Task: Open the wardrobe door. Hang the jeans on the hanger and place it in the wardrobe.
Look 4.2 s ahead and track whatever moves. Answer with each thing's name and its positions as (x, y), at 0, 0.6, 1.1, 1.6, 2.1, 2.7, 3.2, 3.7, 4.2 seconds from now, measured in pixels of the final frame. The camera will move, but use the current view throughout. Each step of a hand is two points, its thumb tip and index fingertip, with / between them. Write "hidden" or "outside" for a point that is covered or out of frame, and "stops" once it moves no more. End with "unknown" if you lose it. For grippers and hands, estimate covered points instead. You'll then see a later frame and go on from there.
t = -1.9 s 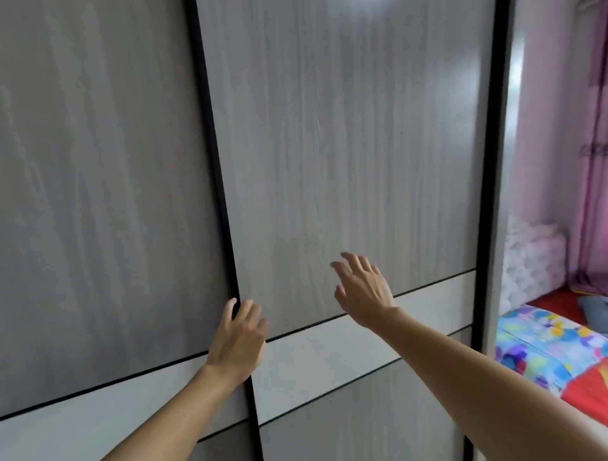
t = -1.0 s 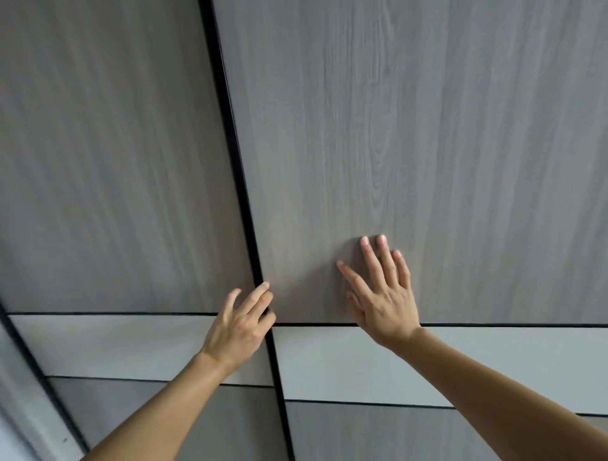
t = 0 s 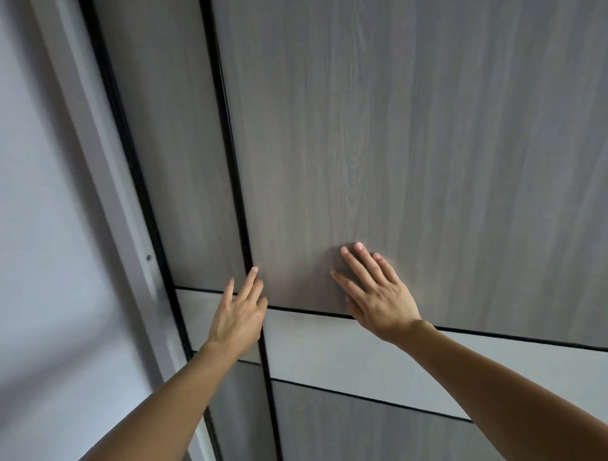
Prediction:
grey wood-grain sliding wardrobe door: (432, 209) (330, 216) (309, 221) (327, 234) (327, 234) hidden hidden hidden hidden
left hand: (244, 324)/(247, 314) (173, 311)/(172, 305) (144, 317)/(146, 309) (351, 375)/(352, 373) outside unknown
right hand: (353, 291)/(338, 266) (272, 292)/(256, 270) (263, 322)/(253, 290) outside unknown

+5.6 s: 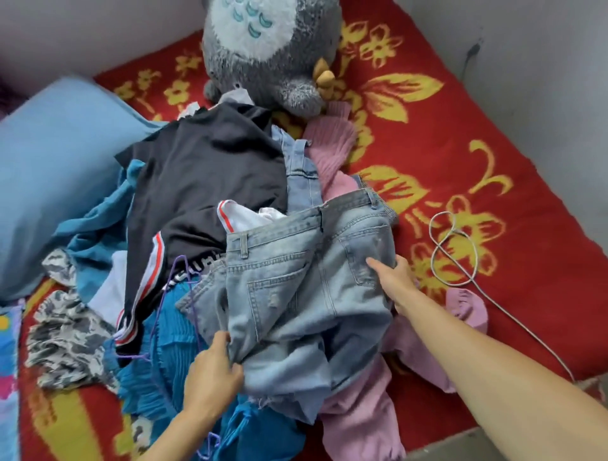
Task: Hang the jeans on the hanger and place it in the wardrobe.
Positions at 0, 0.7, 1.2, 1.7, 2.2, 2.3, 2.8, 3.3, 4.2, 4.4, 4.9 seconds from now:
light blue ripped jeans: (304, 299) (312, 308) (265, 370) outside hidden hidden hidden (256, 388) (239, 376) (235, 383) (197, 422)
left hand: (232, 367)/(231, 347) (254, 288)/(255, 271) (144, 426)/(144, 421) outside unknown
right hand: (369, 257)/(384, 259) (363, 239)/(367, 235) (300, 294)/(314, 292) (344, 453)/(366, 412) unknown

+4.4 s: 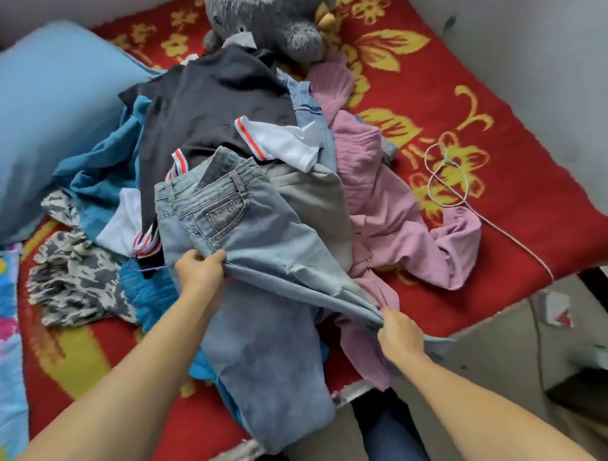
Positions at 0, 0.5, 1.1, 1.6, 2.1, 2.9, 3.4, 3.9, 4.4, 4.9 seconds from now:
light blue ripped jeans: (261, 285) (227, 316) (216, 321) (220, 296) (219, 305) (221, 273) (228, 268) (225, 264) (215, 271) (209, 279)
purple wire hanger: (214, 251) (214, 251) (214, 251) (214, 251) (214, 251) (239, 77) (247, 219) (235, 231) (237, 253) (235, 282)
left hand: (223, 251)/(215, 259) (148, 273)/(139, 265) (149, 285)/(135, 280) (178, 244)/(151, 185) (166, 281)/(153, 286) (147, 190)/(115, 170) (162, 188)/(157, 184) (176, 224)/(175, 205) (149, 233)/(138, 211) (139, 213)/(122, 192)
right hand: (389, 326)/(384, 315) (275, 458)/(295, 408) (229, 269)/(246, 241) (243, 244)/(214, 237) (198, 191)/(180, 189) (230, 113)/(238, 125) (245, 212)/(256, 212) (240, 222)/(252, 207) (224, 233)/(252, 225) (233, 280)/(216, 271)

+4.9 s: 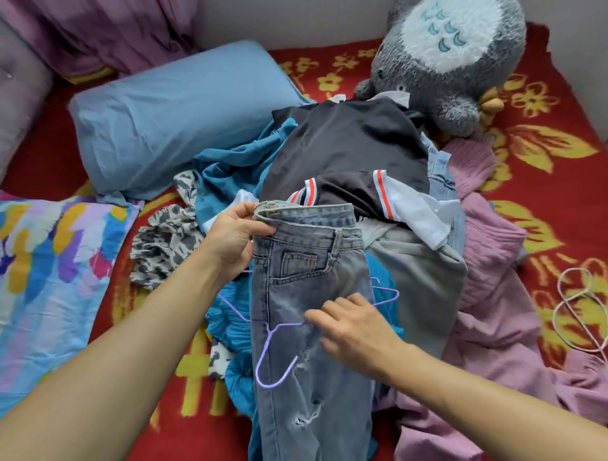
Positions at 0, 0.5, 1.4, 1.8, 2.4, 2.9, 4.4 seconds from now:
light blue ripped jeans: (312, 328) (282, 341) outside outside hidden hidden hidden
purple wire hanger: (295, 314) (283, 446) outside hidden hidden hidden hidden
left hand: (274, 235)/(271, 211) (222, 248)/(213, 226) (202, 389)/(210, 372) unknown
right hand: (325, 335)/(313, 317) outside/(331, 450) outside unknown

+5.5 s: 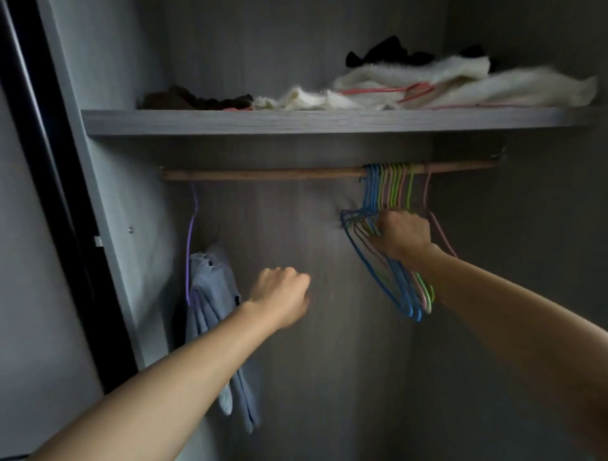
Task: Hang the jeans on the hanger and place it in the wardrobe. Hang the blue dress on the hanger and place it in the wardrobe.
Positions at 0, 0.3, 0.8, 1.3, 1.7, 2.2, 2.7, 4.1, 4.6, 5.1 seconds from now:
blue wire hanger: (375, 257) (387, 249) (358, 252) (534, 397) outside hidden hidden hidden hidden hidden
left hand: (309, 287)/(299, 281) (322, 286)/(311, 283) (310, 291)/(301, 287) (428, 408)/(417, 398) outside unknown
right hand: (372, 233)/(383, 226) (387, 234)/(392, 225) (381, 226)/(380, 220) outside unknown

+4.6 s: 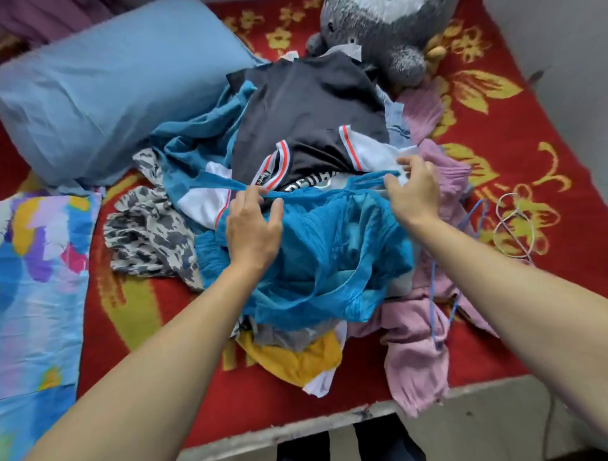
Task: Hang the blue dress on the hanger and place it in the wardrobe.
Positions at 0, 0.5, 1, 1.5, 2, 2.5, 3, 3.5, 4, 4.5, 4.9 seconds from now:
blue wire hanger: (451, 276) (451, 276) (451, 276) (451, 276) (451, 276) (462, 252) (473, 228) (499, 146) (435, 176) (410, 218) (369, 218)
blue pleated dress: (318, 252) (322, 266) (395, 312) hidden hidden (491, 395) (409, 310) (404, 292) (398, 295) (428, 317) (447, 327)
left hand: (280, 199)/(267, 195) (274, 264)/(276, 267) (302, 251)/(226, 166) unknown
right hand: (389, 174)/(394, 166) (391, 261)/(388, 263) (503, 84)/(497, 53) unknown

